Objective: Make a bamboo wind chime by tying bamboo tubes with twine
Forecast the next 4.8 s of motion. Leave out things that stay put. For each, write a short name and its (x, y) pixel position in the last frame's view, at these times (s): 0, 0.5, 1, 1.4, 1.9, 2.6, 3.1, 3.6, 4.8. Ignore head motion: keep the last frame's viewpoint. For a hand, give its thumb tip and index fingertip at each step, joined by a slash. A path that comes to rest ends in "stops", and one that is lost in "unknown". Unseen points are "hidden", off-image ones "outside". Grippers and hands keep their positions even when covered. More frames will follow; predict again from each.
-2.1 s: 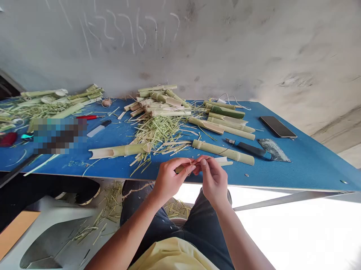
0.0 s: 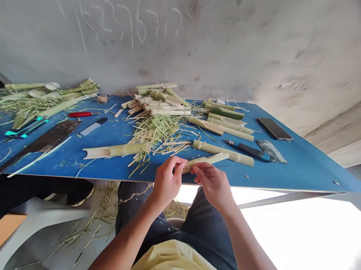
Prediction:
short notched bamboo tube: (206, 160) (207, 159) (208, 160) (209, 162) (208, 163) (209, 164) (206, 165) (203, 164) (198, 160)
length of jute twine: (136, 194) (136, 195) (137, 194) (135, 200) (140, 197) (132, 203) (135, 198) (131, 196) (132, 199)
left hand: (182, 163)/(186, 165) (185, 166)/(192, 171) (193, 166)/(194, 170) (194, 172)/(192, 172) (190, 167)/(193, 169) (195, 173)/(190, 173) (194, 170)/(190, 173) (192, 168)/(190, 171) (184, 168)/(185, 172)

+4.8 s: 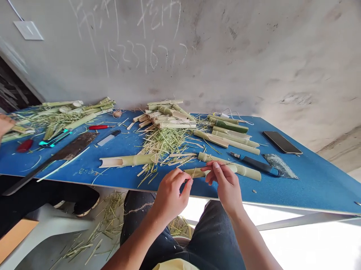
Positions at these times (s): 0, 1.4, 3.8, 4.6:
short notched bamboo tube: (203, 172) (205, 175) (211, 176) (210, 176)
length of jute twine: (141, 208) (174, 192) hidden (254, 206)
left hand: (190, 179)/(191, 184) (154, 178)/(153, 183) (189, 180)/(189, 172) (238, 180)/(242, 191)

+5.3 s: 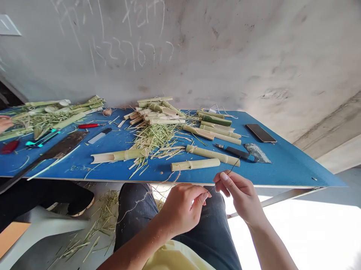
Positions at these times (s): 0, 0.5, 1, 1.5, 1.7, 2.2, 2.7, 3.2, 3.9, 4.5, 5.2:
long notched bamboo tube: (213, 155) (213, 155) (213, 155) (213, 155) (213, 155) (213, 155) (213, 155) (213, 155) (218, 156) (189, 120) (198, 126)
length of jute twine: (155, 191) (152, 189) (151, 190) (151, 191) (151, 192) (156, 187) (168, 180) (170, 184) (186, 187) (187, 181) (186, 182)
left hand: (204, 193)/(209, 201) (196, 193)/(199, 197) (191, 191)/(194, 198) (199, 193)/(200, 196) (197, 194)/(201, 201) (200, 195)/(193, 210) (205, 194)/(202, 204) (218, 197)/(218, 205) (204, 157)/(203, 149) (181, 121)/(188, 136) (187, 133)/(188, 146)
right hand: (220, 173)/(213, 183) (218, 179)/(211, 188) (212, 183)/(208, 193) (216, 182)/(209, 192) (217, 184)/(209, 192) (214, 189)/(207, 196) (221, 186)/(212, 195) (243, 178)/(230, 183) (226, 160)/(217, 164) (204, 149)/(198, 151) (197, 146)/(192, 150)

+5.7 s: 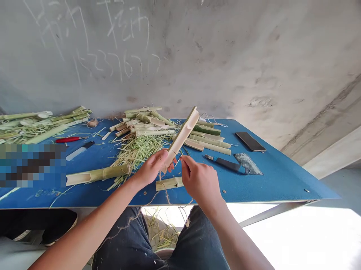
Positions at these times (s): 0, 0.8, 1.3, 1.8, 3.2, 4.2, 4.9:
long notched bamboo tube: (180, 140) (202, 145) (197, 157) (189, 167) (181, 164) (181, 167) (203, 167)
length of jute twine: (169, 205) (174, 207) (177, 207) (181, 196) (174, 172) (149, 196) (190, 161)
left hand: (170, 150)/(174, 160) (184, 149)/(186, 151) (184, 152)/(185, 157) (187, 124)/(187, 129) (169, 127)/(168, 130) (101, 148)/(103, 147) (178, 163)/(187, 159)
right hand: (184, 162)/(182, 169) (186, 161)/(182, 163) (204, 161)/(201, 156) (199, 168)/(192, 161) (180, 157)/(182, 161) (176, 157)/(180, 162) (204, 131)/(203, 139)

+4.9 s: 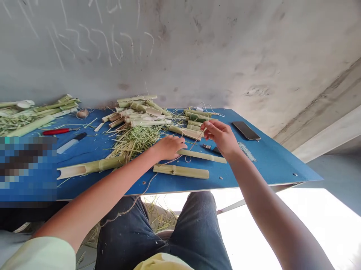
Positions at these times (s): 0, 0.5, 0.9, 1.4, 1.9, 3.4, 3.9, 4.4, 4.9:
short notched bamboo tube: (181, 171) (177, 171) (177, 173) (191, 180) stops
long notched bamboo tube: (202, 156) (193, 158) (193, 158) (197, 160) (182, 149) (188, 142) (187, 142) (192, 150) (197, 155)
length of jute twine: (190, 150) (196, 121) (193, 116) (209, 131) (160, 173) (166, 172) (166, 172) (166, 173) (167, 176)
left hand: (177, 153)/(185, 149) (148, 161)/(152, 160) (166, 154)/(168, 147) (186, 146)/(185, 149) (186, 126)/(187, 129) (166, 114)/(169, 122) (178, 146)/(173, 127) (163, 165)/(164, 163) (154, 218)/(154, 234)
right hand: (205, 119)/(202, 127) (225, 46)/(222, 66) (224, 34)/(223, 58) (226, 79)/(226, 96) (183, 146)/(193, 149) (193, 148)/(201, 141) (194, 150)/(203, 140) (196, 153)/(203, 147) (202, 138)/(212, 141)

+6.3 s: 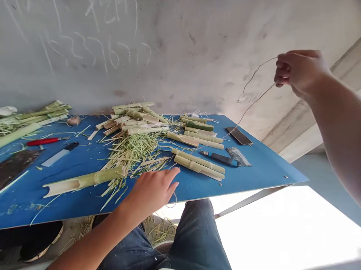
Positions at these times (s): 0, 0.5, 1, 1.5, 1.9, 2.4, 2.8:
short notched bamboo tube: (198, 168) (196, 186) (198, 198) (190, 186) (189, 185) (196, 183) (195, 186)
long notched bamboo tube: (199, 160) (199, 160) (199, 160) (199, 160) (190, 161) stops
length of jute twine: (240, 121) (250, 93) (227, 124) (183, 154) (168, 199) (171, 198) (174, 198)
left hand: (174, 183)/(176, 175) (177, 173)/(182, 173) (173, 186)/(183, 178) (169, 190)/(170, 187) (166, 166)/(168, 166) unknown
right hand: (276, 62)/(284, 70) outside (268, 69)/(268, 76) (186, 202)/(189, 194) (199, 192)/(195, 187) (200, 188)/(195, 180) (199, 191)/(193, 184)

